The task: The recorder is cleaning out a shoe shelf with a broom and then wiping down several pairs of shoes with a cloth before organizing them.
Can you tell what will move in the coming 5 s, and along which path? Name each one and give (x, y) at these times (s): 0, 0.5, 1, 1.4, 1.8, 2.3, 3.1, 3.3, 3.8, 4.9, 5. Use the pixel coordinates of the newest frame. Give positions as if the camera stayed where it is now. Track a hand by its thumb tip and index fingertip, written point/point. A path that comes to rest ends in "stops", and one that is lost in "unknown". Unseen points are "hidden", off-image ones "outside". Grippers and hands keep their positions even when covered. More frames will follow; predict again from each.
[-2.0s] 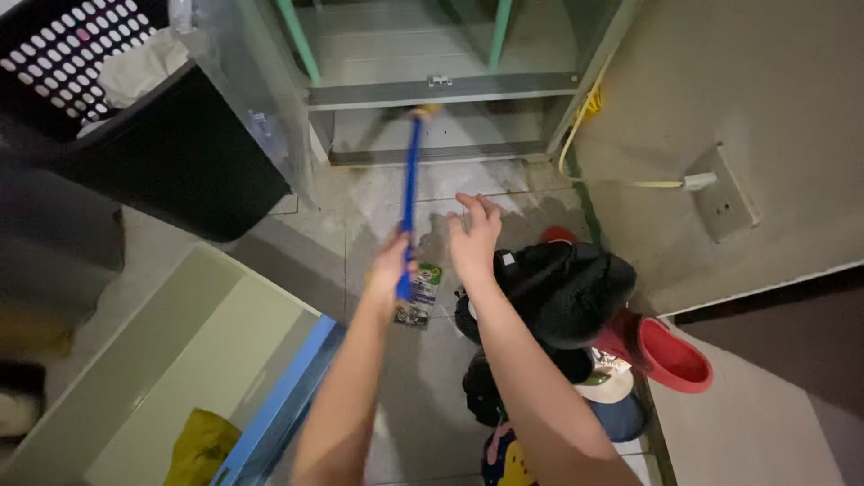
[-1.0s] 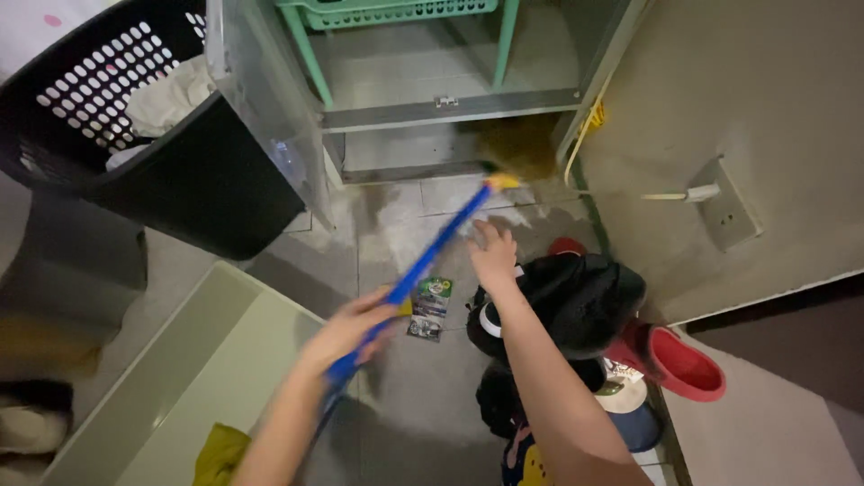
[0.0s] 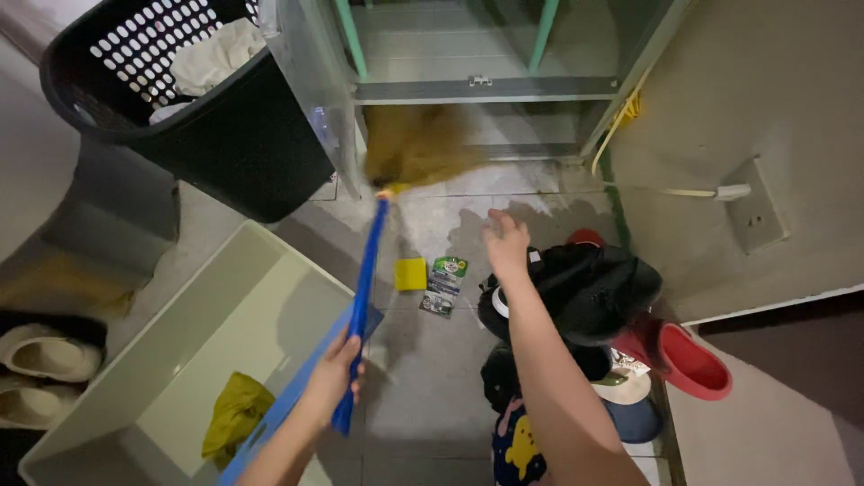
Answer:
broom with blue handle: (377, 232) (487, 258) (403, 221) (401, 204) (477, 216) (420, 174) (416, 172) (466, 164) (398, 202) (491, 173) (507, 191)
left hand: (358, 337)/(353, 324) (429, 348)/(437, 337) (405, 308)/(402, 296) (360, 311)/(364, 291) (434, 297)/(435, 276) (403, 254)/(406, 262) (447, 239)/(431, 225) (468, 220)/(461, 206) (300, 318)/(317, 299) (449, 286)/(445, 259) (435, 303)/(432, 270)
right hand: (486, 228)/(493, 211) (499, 218)/(508, 206) (504, 223)/(511, 207) (499, 223)/(507, 208) (495, 219)/(503, 205) (508, 219)/(522, 197) (520, 217)/(532, 197) (525, 214)/(536, 196) (519, 219)/(528, 201) stops

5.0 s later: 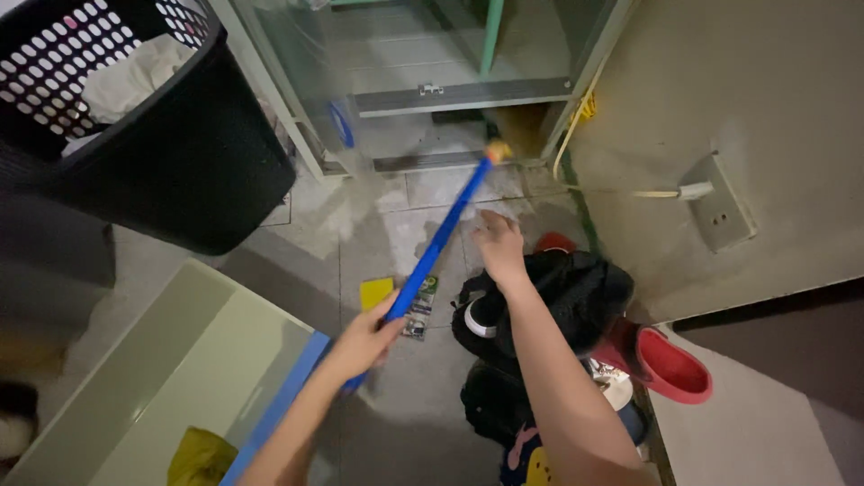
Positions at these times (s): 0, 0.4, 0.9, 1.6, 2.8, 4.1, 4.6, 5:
broom with blue handle: (463, 203) (424, 202) (416, 193) (398, 226) (372, 257) (458, 219) (412, 177) (458, 153)
left hand: (401, 325)/(396, 289) (396, 340)/(393, 314) (437, 310)/(420, 290) (410, 339)/(417, 346) (390, 366)/(377, 348) (402, 322)/(399, 299) (280, 409)/(269, 372) (370, 333)/(365, 296)
right hand: (477, 232)/(484, 211) (466, 237)/(474, 216) (463, 226)/(476, 209) (452, 235)/(461, 217) (451, 240)/(457, 217) (471, 222)/(482, 202) (506, 206)/(514, 196) (494, 213)/(499, 200)

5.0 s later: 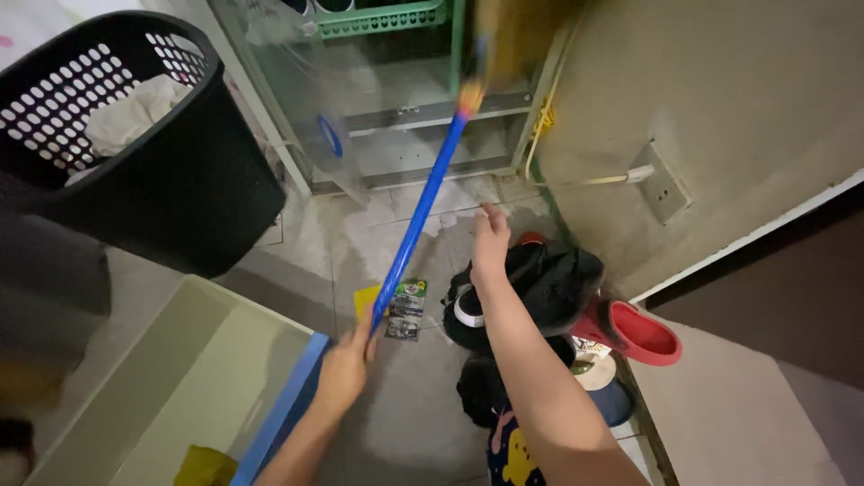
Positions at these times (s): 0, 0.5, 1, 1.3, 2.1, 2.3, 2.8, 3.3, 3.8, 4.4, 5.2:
broom with blue handle: (443, 162) (442, 221) (407, 271) (337, 242) (319, 240) (353, 239) (381, 315) (237, 329) (176, 325) (145, 377) (156, 376)
grey plastic drawer with blue front: (165, 418) (165, 418) (165, 418) (165, 418) (165, 418) (165, 418) (165, 418) (165, 418) outside outside outside
yellow cloth: (204, 467) (204, 467) (204, 467) (204, 467) (204, 467) (204, 467) (204, 467) (204, 467) (204, 467) (204, 467) (329, 373)
left hand: (372, 338)/(365, 302) (348, 399)/(347, 361) (335, 446)/(332, 417) (339, 339)/(343, 333) (305, 362)/(305, 347) (365, 318)/(362, 311) (321, 456)/(320, 419) outside outside outside (345, 385)/(346, 375)
right hand: (480, 215)/(484, 203) (471, 218)/(476, 205) (468, 224)/(470, 214) (456, 225)/(462, 214) (460, 230)/(459, 222) (447, 236)/(448, 226) (435, 250)/(435, 241) (401, 279)/(396, 268) (321, 414)/(283, 393) (376, 427)/(357, 424) (373, 324)/(372, 310)

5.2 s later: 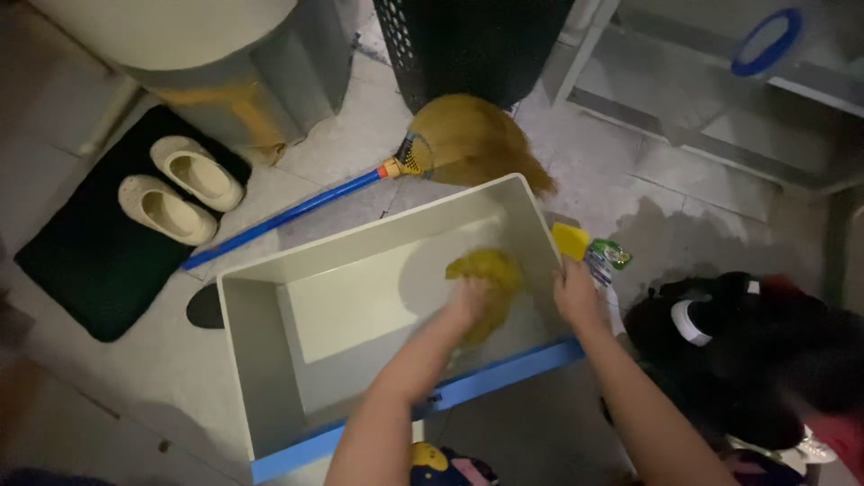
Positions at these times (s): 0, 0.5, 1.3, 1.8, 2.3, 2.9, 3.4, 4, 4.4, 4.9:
grey plastic drawer with blue front: (398, 321) (397, 328) (389, 324) (430, 326) (532, 267) (542, 218) (518, 248) (598, 294) stops
yellow cloth: (486, 283) (344, 348) (239, 355) (258, 343) (349, 232) (389, 117) (402, 140) (626, 250) outside (759, 423)
black high-top shoe: (817, 362) (817, 362) (817, 362) (817, 362) (817, 362) (817, 362) (817, 362) (817, 362) (817, 362) (839, 457)
clear cabinet door with blue ring handle: (715, 47) (715, 47) (707, 40) outside stops
left hand: (479, 297)/(482, 289) (331, 343)/(323, 329) (252, 376)/(233, 375) (267, 356)/(260, 345) (340, 250)/(321, 244) (349, 160)/(333, 150) (380, 174)/(373, 172) (528, 217)/(548, 196) (712, 454)/(699, 422) (761, 399)/(749, 383)
right hand: (557, 272)/(563, 258) (553, 285)/(554, 276) (671, 151)/(707, 118) (575, 279)/(581, 280) (703, 253)/(719, 237) (708, 278)/(715, 282) (640, 379)/(654, 368) (716, 420)/(687, 414) (787, 444)/(748, 421) outside/(786, 461)

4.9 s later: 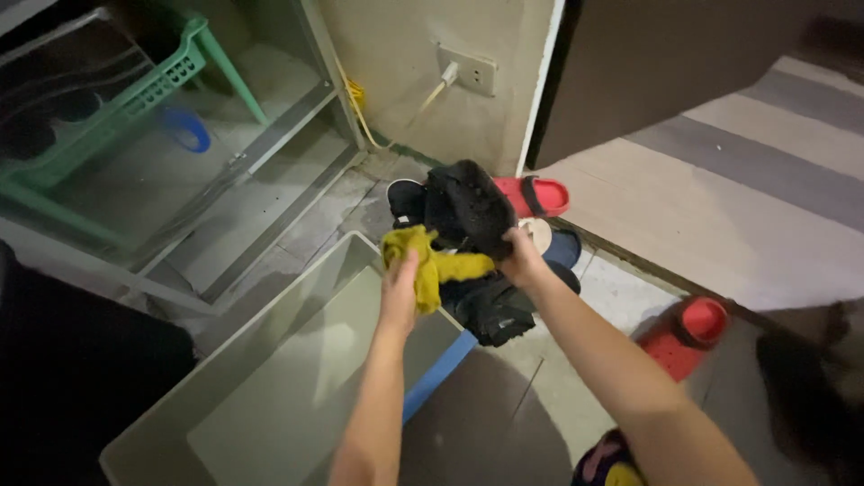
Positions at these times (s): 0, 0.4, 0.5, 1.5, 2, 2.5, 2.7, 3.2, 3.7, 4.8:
yellow cloth: (425, 265) (505, 211) (524, 214) (594, 226) (563, 246) (577, 223) (590, 238) (502, 198) (496, 222) (523, 229)
black high-top shoe: (473, 207) (529, 212) (544, 219) (555, 195) (565, 228) (593, 229) (569, 207) (551, 268) (554, 253) (564, 264)
left hand: (419, 254)/(420, 248) (502, 219)/(502, 206) (557, 233)/(533, 213) (595, 244)/(583, 229) (575, 255)/(566, 238) (575, 218)/(544, 194) (624, 258)/(617, 226) (483, 185)/(485, 181) (509, 207)/(491, 187) (536, 231)/(530, 213)
right hand: (503, 235)/(490, 224) (551, 265)/(551, 240) (560, 275)/(562, 249) (589, 234)/(570, 232) (590, 240)/(563, 244) (626, 220)/(583, 223) (613, 239)/(583, 236) (563, 269)/(548, 254) (592, 246)/(563, 257) (572, 242)/(578, 226)

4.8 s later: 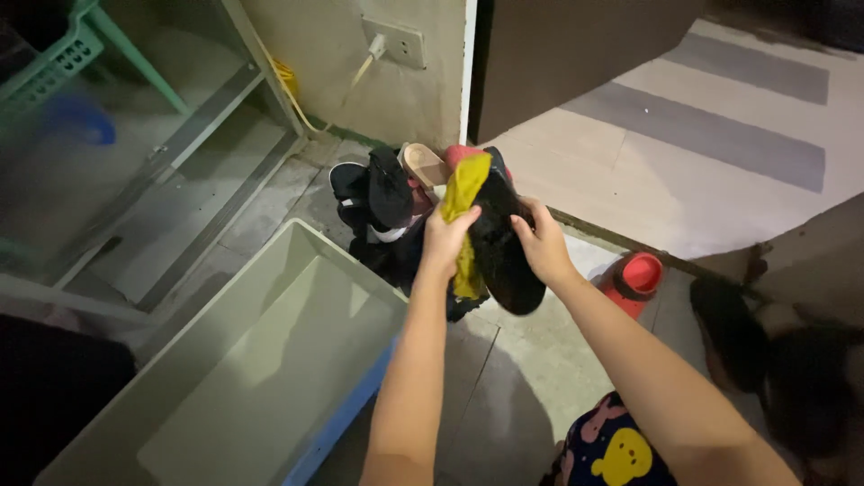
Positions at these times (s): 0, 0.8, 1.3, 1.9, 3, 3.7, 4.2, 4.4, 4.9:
yellow cloth: (464, 209) (439, 211) (423, 202) (492, 202) (461, 266) (441, 243) (428, 238) (437, 237) (385, 216)
black high-top shoe: (505, 240) (490, 246) (520, 235) (515, 263) (533, 227) (499, 219) (489, 234) (494, 244) (468, 245)
left hand: (477, 210)/(470, 193) (458, 204)/(442, 193) (416, 180)/(409, 184) (499, 198)/(497, 178) (440, 238)/(444, 249) (444, 221)/(438, 207) (436, 220)/(429, 206) (442, 221)/(435, 209) (384, 207)/(368, 203)
right hand: (513, 218)/(517, 201) (472, 246)/(473, 228) (534, 185)/(511, 202) (532, 182)/(496, 189) (572, 183)/(572, 179) (515, 206)/(526, 213) (515, 203)/(506, 217) (512, 198)/(488, 210) (485, 212)/(458, 226)

